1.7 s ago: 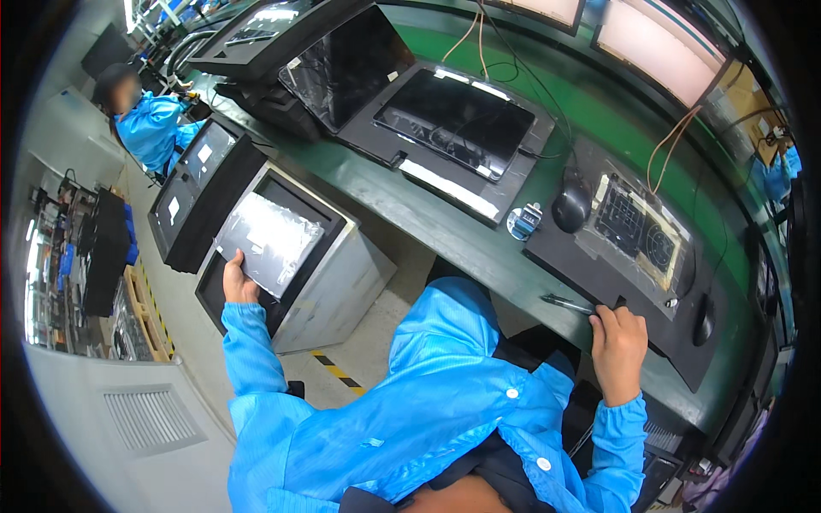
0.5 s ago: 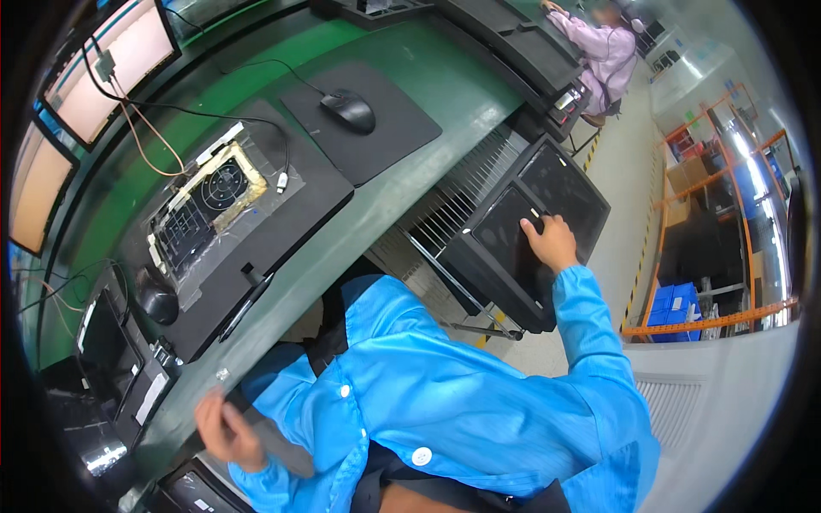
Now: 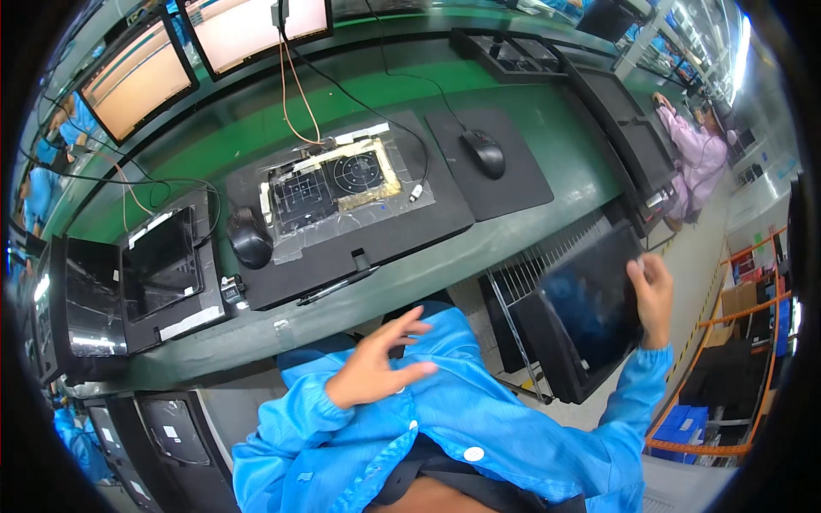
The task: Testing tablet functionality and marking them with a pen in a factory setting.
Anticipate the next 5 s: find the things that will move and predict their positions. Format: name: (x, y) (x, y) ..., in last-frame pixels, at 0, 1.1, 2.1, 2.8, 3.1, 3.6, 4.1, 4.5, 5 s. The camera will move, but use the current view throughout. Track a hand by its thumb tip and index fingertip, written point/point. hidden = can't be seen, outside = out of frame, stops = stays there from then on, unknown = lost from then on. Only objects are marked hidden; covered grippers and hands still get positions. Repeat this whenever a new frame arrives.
film-wrapped tablet: (594, 298) (230, 271) (350, 188) (339, 196) (347, 196) stops
film-wrapped tablet: hidden hidden (457, 47) (457, 47) (457, 47) (446, 53) (519, 64) (559, 120) (552, 116)
black foam tray with tablets: (511, 54) (511, 54) (511, 54) (511, 54) (511, 54) (494, 38) (573, 72) (586, 145) (571, 142)
black cable with white plug: (417, 191) (306, 257) (423, 164) stops
left hand: (432, 372)/(421, 311) (232, 318)/(229, 296) (332, 263)/(279, 206) (310, 263)/(281, 219) (366, 334)/(364, 326) (369, 337)/(364, 332) (369, 321)/(366, 318) (375, 321)/(372, 320) (388, 314)/(383, 311)
right hand: (631, 267)/(636, 267) (322, 270)/(313, 252) (416, 180)/(407, 187) (410, 224)/(411, 191) (495, 100)/(505, 83) (489, 91)/(501, 79) (511, 112)/(536, 113) (541, 173)/(556, 178) (549, 159)/(564, 152)

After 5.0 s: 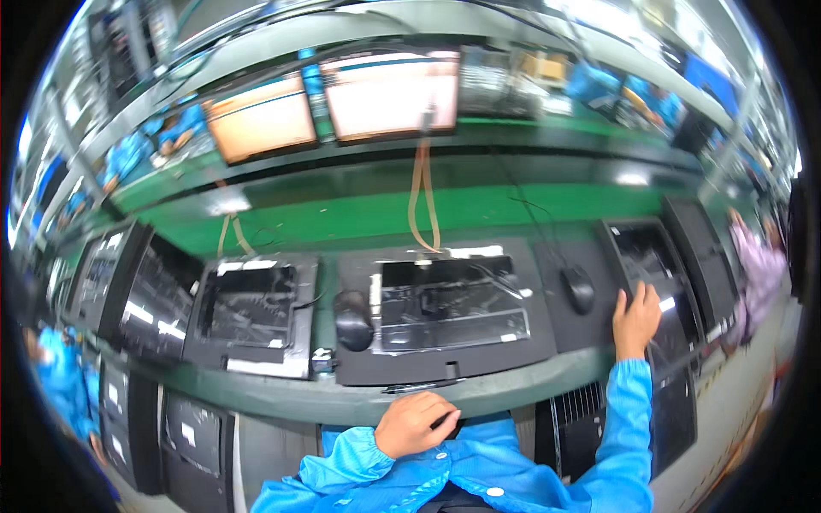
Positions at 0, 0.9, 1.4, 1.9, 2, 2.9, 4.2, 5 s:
left hand: (456, 418)/(453, 415) (447, 417)/(445, 416) (459, 419)/(454, 418) (453, 420)/(451, 418) (455, 420)/(451, 419) (462, 418)/(452, 419) (208, 464)/(203, 472) (218, 458)/(202, 466)
right hand: (629, 294)/(643, 287) (562, 307)/(585, 273) (567, 296)/(577, 262) unknown

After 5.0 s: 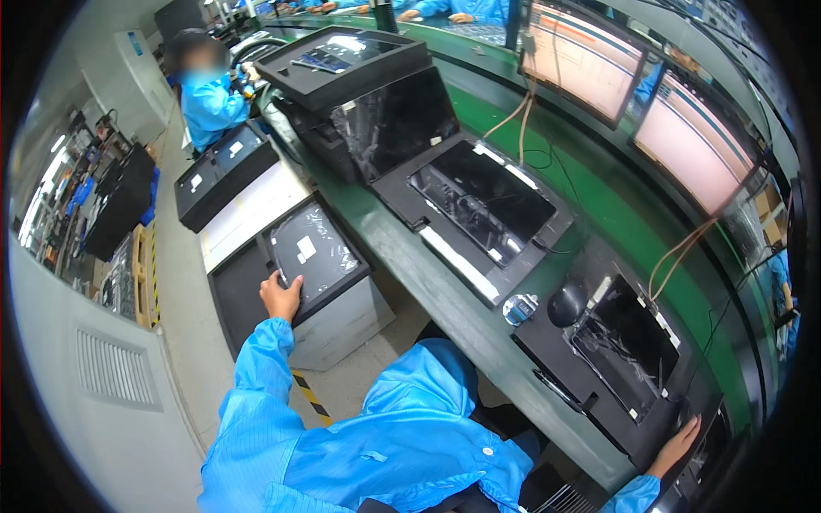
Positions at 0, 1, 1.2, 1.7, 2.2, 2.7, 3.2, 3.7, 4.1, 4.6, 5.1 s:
film-wrapped tablet: (482, 203) (482, 203) (476, 206) (286, 215) (251, 300) hidden hidden hidden (243, 303) stops
film-wrapped tablet: (715, 442) (715, 442) (715, 442) (715, 442) (715, 442) (715, 442) (706, 440) (736, 400) (550, 328) (397, 258) (427, 227)
black cable with black plug: (541, 246) (535, 244) (532, 241) (542, 246) hidden hidden hidden hidden hidden (549, 247) (501, 249)
left hand: (300, 282)/(275, 275) (461, 270)/(474, 222) (462, 261)/(481, 218) (252, 237)/(261, 229) (221, 292)/(229, 294) (304, 256)/(301, 247) (487, 298)/(494, 289) (499, 319)/(506, 311) (499, 347)/(522, 315) (373, 299)/(379, 267) (403, 266)/(414, 245)
right hand: (696, 424)/(700, 418) (532, 257)/(542, 246) (524, 253)/(534, 245) (552, 279)/(568, 272) (563, 302)/(578, 278) (696, 427)/(703, 430) (714, 457)/(707, 464) (741, 431)/(734, 436) (625, 296)/(616, 316) (555, 256)/(554, 247) (505, 271)/(510, 253)

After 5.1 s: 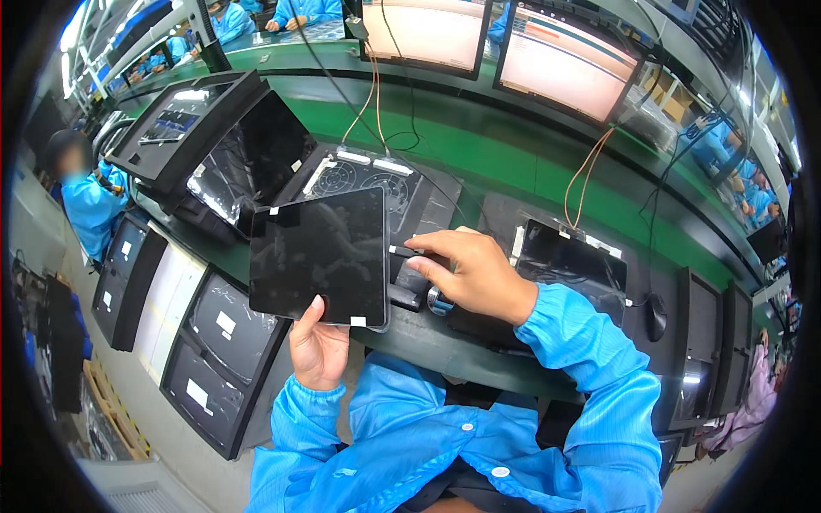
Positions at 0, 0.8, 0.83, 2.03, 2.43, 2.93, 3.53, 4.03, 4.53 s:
film-wrapped tablet: (319, 258) (322, 263) (323, 263) (365, 209) (370, 203) (362, 203) stops
black marker pen: hidden hidden hidden hidden (511, 346) (527, 359) (249, 396) (239, 414) (508, 360)
black cable with black plug: (402, 250) (405, 263) (406, 263) hidden (441, 224) stops
left hand: (315, 304)/(317, 278) (322, 306)/(319, 281) (322, 306)/(320, 281) (335, 252)/(308, 192) (323, 237)/(307, 186) (233, 353)/(213, 342) (203, 413)/(196, 401) (200, 415)/(198, 405) (192, 387)/(183, 388)
right hand: (415, 271)/(412, 251) (421, 280)/(416, 260) (421, 280)/(417, 260) (413, 277)/(424, 223) (519, 353)/(528, 336) (539, 374)/(540, 365) (227, 405)/(226, 399) (224, 422)/(222, 416) (490, 354)/(506, 333)

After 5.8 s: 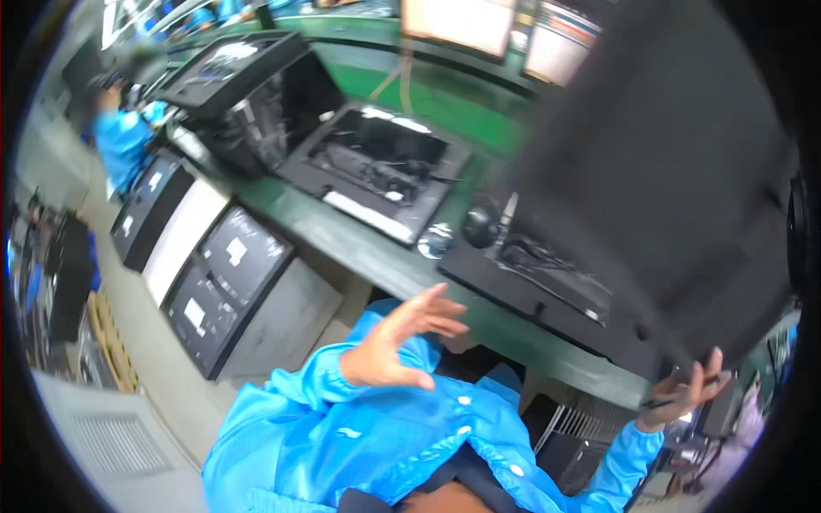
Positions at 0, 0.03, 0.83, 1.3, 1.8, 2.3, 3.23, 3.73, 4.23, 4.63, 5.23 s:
film-wrapped tablet: (558, 269) (558, 269) (558, 269) (558, 269) (561, 260) (582, 280) (222, 257) (235, 257) stops
film-wrapped tablet: hidden hidden hidden hidden hidden hidden hidden hidden (583, 454) (568, 486) (612, 482)
empty black foam tray: (661, 180) (585, 172) (209, 286) (225, 287) stops
black marker pen: (680, 395) (662, 380) (525, 324) (455, 292) hidden hidden (459, 298) stops
left hand: (420, 395)/(438, 291) (415, 408)/(442, 294) (228, 330)/(259, 335) (414, 338)/(422, 316) (541, 330)/(559, 281) (544, 286)/(572, 268) (200, 263)/(193, 262) (441, 299)/(454, 287) (447, 293)/(459, 282) (448, 286)/(460, 276) (455, 308)/(470, 295)
right hand: (689, 368)/(701, 366) (672, 355)/(683, 351) (282, 286)/(269, 276) (466, 322)/(479, 308) (606, 302)/(608, 290) (661, 300)/(672, 274) (631, 324)/(645, 302) (629, 321)/(643, 300) (651, 329)/(666, 321) (590, 480)/(589, 496) (616, 511)/(620, 511)

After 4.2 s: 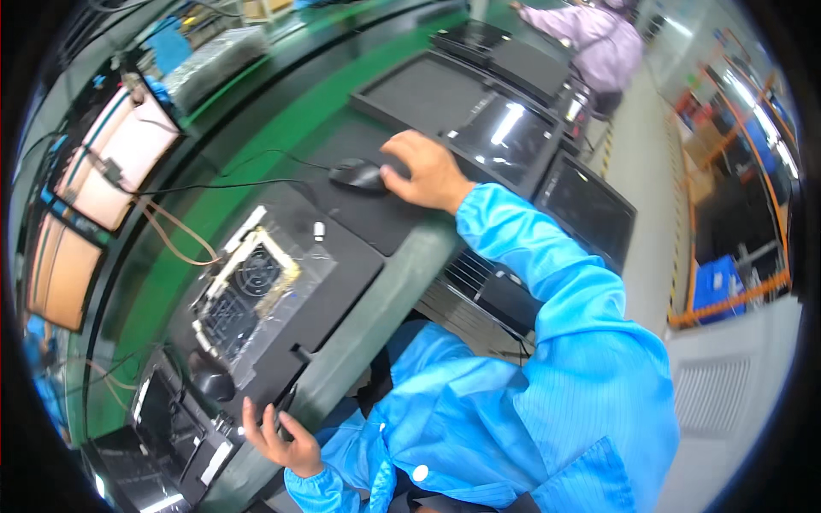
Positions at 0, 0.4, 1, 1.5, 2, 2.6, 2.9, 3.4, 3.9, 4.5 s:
film-wrapped tablet: (511, 298) (557, 280) (568, 262) (316, 352) (211, 398) (220, 402) (224, 398) (244, 311) (263, 296) (258, 292)
black cable with white plug: (319, 231) (319, 231) (319, 231) (325, 235) (261, 349) (253, 376) (264, 373) (292, 245) stops
left hand: (277, 421)/(267, 410) (270, 419)/(261, 408) (280, 440)/(272, 418) (350, 418)/(351, 409) (232, 450)/(220, 437) (241, 451)/(226, 435) (246, 445)/(234, 426) (278, 357)/(319, 340) (284, 370)/(224, 329) (272, 363)/(228, 336)
right hand: (387, 176)/(386, 152) (559, 257)/(580, 252) (611, 261)/(615, 253) (320, 261)/(301, 245) (273, 363)/(247, 349) (269, 381)/(257, 369) (282, 372)/(268, 365) (314, 245)/(301, 260) (328, 269)/(337, 226) (336, 288)/(319, 257)

